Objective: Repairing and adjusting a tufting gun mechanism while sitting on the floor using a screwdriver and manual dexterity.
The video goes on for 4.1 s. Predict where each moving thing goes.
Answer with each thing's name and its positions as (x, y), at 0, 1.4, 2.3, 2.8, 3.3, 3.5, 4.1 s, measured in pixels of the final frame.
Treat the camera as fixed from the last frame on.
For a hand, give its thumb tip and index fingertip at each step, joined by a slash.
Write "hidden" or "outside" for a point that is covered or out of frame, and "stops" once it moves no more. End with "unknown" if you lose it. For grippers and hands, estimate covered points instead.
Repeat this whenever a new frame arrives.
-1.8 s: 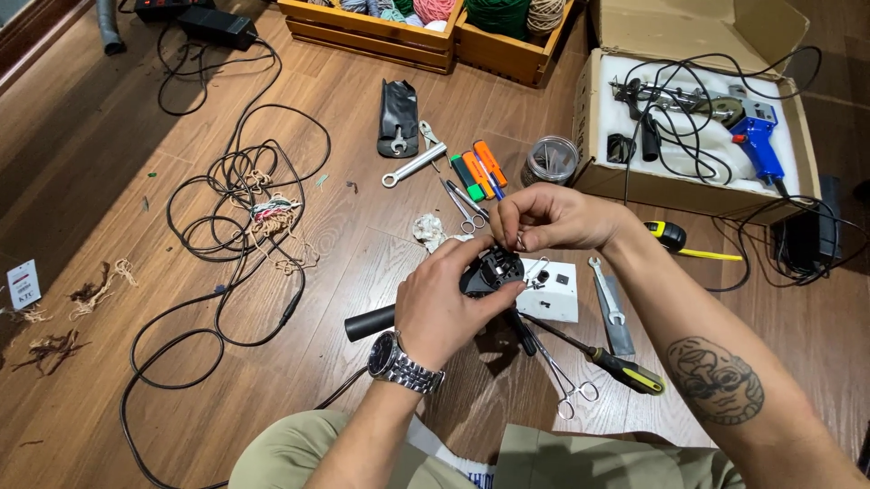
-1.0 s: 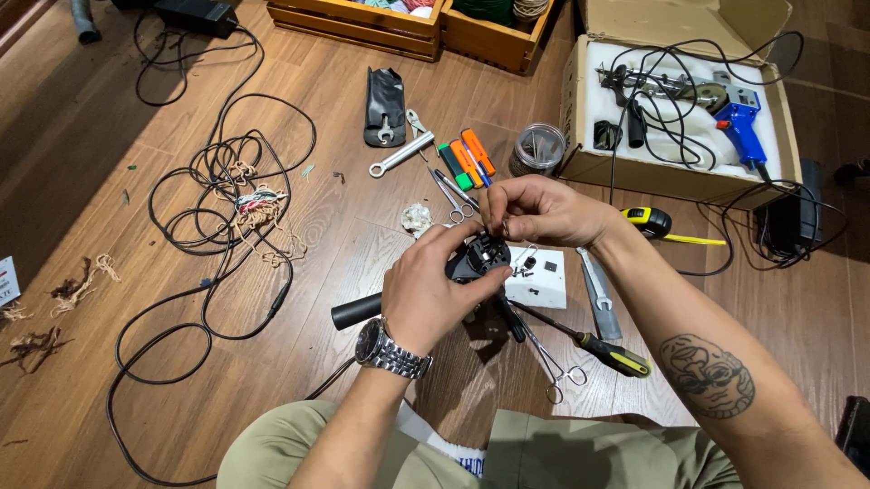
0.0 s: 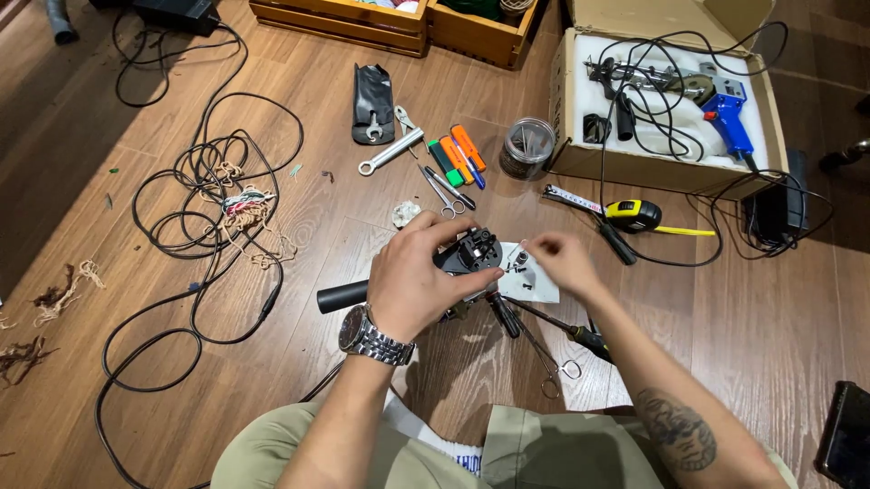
tufting gun with black handle and round head: (457, 261) (438, 279) (444, 279) stops
small metal hex key: (525, 250) hidden hidden (458, 247) (455, 256) (457, 253) (434, 235)
left hand: (491, 277)/(474, 229) (465, 302)/(442, 226) (470, 285)/(455, 235) (464, 276)/(446, 223) (463, 279)/(436, 219) (461, 273)/(435, 219) (461, 271)/(437, 219)
right hand: (522, 245)/(525, 252) (461, 257)/(449, 246) (493, 218)/(465, 193) (467, 246)/(457, 226) (460, 258)/(449, 250) (467, 259)/(449, 245) (446, 239)/(434, 231)

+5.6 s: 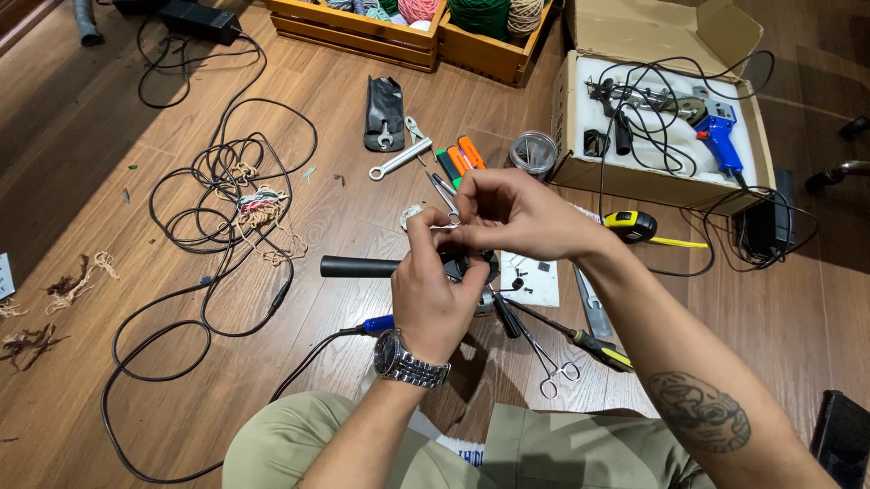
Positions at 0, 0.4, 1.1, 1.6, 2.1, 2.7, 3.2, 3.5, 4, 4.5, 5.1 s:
small metal hex key: (444, 227) (450, 227) (445, 227) (459, 233) (476, 236) (471, 230) (466, 230) (472, 236) (467, 230) stops
left hand: (472, 257)/(446, 223) (472, 256)/(446, 223) (471, 255)/(443, 223) (471, 255)/(442, 227) (470, 250)/(442, 227) (471, 254)/(434, 218) (474, 254)/(436, 217) (468, 248)/(432, 217) (470, 247)/(428, 211) (473, 246)/(435, 205) (474, 247)/(437, 200)
right hand: (455, 241)/(458, 227) (471, 236)/(473, 227) (462, 243)/(459, 232) (470, 239)/(446, 233) (477, 242)/(461, 226) (473, 234)/(449, 221) (468, 239)/(480, 231) (479, 235)/(455, 224) (472, 234)/(448, 210) (465, 240)/(477, 230) (467, 238)/(475, 240)

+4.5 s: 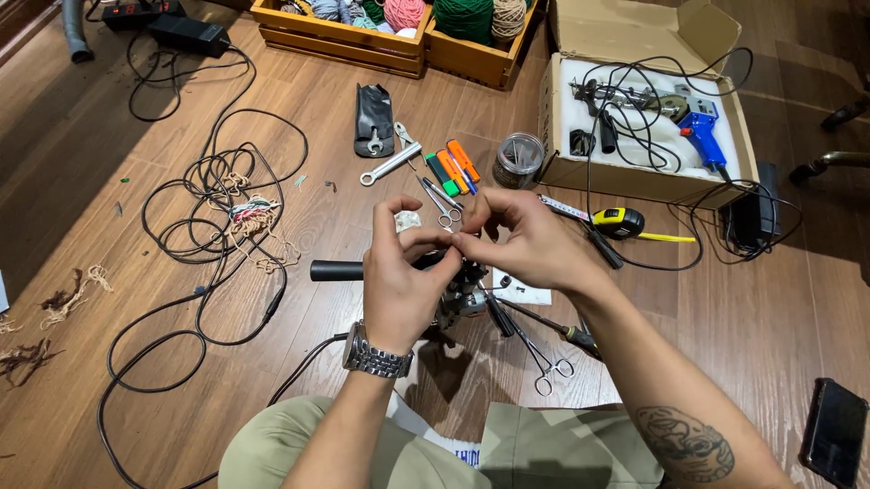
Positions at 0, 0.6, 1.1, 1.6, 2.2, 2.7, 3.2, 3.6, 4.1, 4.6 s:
left hand: (459, 247)/(421, 208) (461, 248)/(423, 203) (457, 256)/(418, 193) (459, 243)/(401, 181) (481, 277)/(434, 187) (467, 279)/(457, 237) (471, 282)/(453, 249) (471, 285)/(448, 255) (462, 282)/(446, 258) (476, 287)/(451, 252)
right hand: (452, 241)/(463, 231) (454, 239)/(462, 241) (458, 243)/(443, 232) (457, 232)/(443, 212) (456, 235)/(447, 221) (451, 232)/(448, 219) (452, 238)/(458, 232) (448, 235)/(461, 237) (448, 232)/(461, 248) (476, 210)/(447, 208)

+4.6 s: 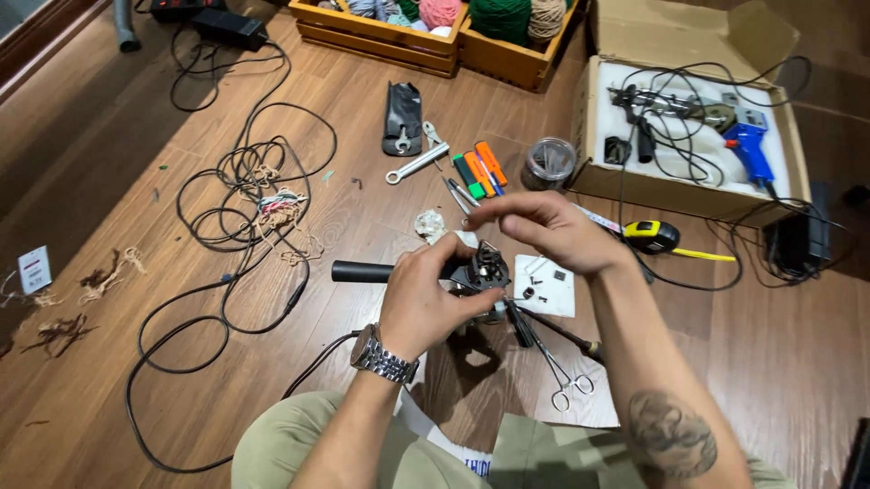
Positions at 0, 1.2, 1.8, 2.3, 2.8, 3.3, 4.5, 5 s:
small metal hex key: hidden (485, 255) (487, 253) (488, 254) (487, 255) (489, 221) hidden hidden
right hand: (502, 221)/(471, 217) (491, 261)/(475, 258) (494, 257)/(479, 253) (491, 262)/(479, 260) (489, 265)/(472, 258) (494, 198)/(484, 187) (547, 283)/(546, 280) (547, 286)/(544, 288)

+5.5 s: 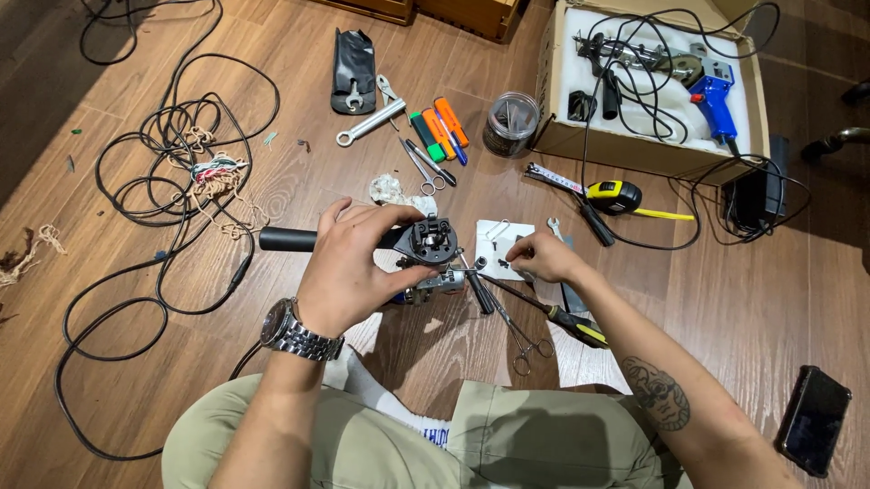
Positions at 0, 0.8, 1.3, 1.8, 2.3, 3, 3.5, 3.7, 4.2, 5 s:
small metal hex key: hidden hidden hidden (532, 219) (517, 225) (489, 236) (492, 219) (491, 218) (477, 224) (453, 236)
left hand: (426, 273)/(422, 217) (424, 275)/(422, 218) (430, 275)/(422, 218) (434, 274)/(419, 219) (424, 275)/(414, 219) (441, 273)/(414, 227) (455, 252)/(439, 251) (452, 251)/(441, 248) stops
right hand: (512, 265)/(506, 259) (517, 256)/(511, 248) (498, 264)/(494, 259) (502, 218)/(505, 207) (457, 254)/(452, 238) (503, 239)/(473, 224) (484, 221)/(487, 208) (473, 219)/(488, 199) (450, 230)/(467, 220) (442, 245)/(432, 211)

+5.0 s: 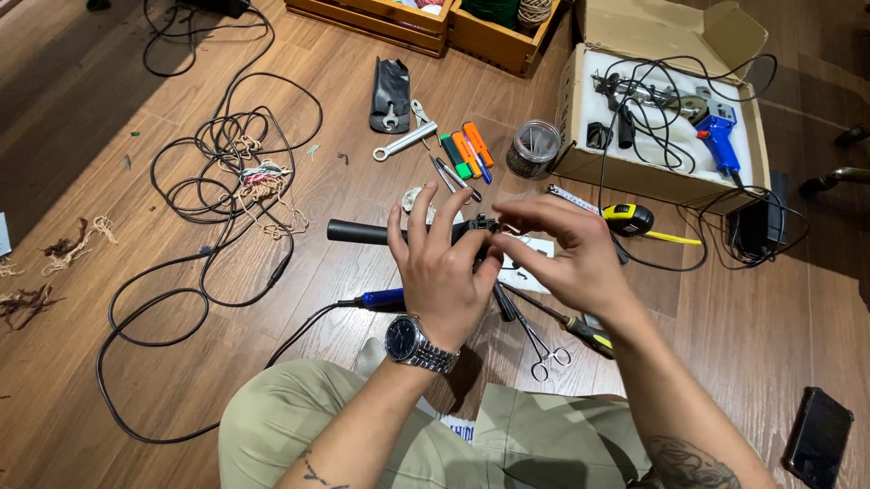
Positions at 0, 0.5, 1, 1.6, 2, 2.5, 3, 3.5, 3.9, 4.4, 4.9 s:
left hand: (495, 248)/(487, 242) (497, 249)/(491, 243) (496, 249)/(489, 244) (494, 248)/(490, 245) (496, 251)/(488, 247) (501, 254)/(484, 235) (494, 260)/(460, 211) (493, 259)/(462, 221) (488, 263)/(462, 223) (489, 265)/(463, 221) (499, 258)/(469, 219)
right hand: (498, 236)/(492, 206) (504, 232)/(504, 229) (502, 224)/(510, 224) (505, 235)/(502, 223) (501, 233)/(498, 220) (514, 229)/(501, 221) (512, 243)/(501, 223) (498, 223)/(488, 212) (497, 233)/(506, 223) (515, 214)/(518, 190) (501, 233)/(505, 231)

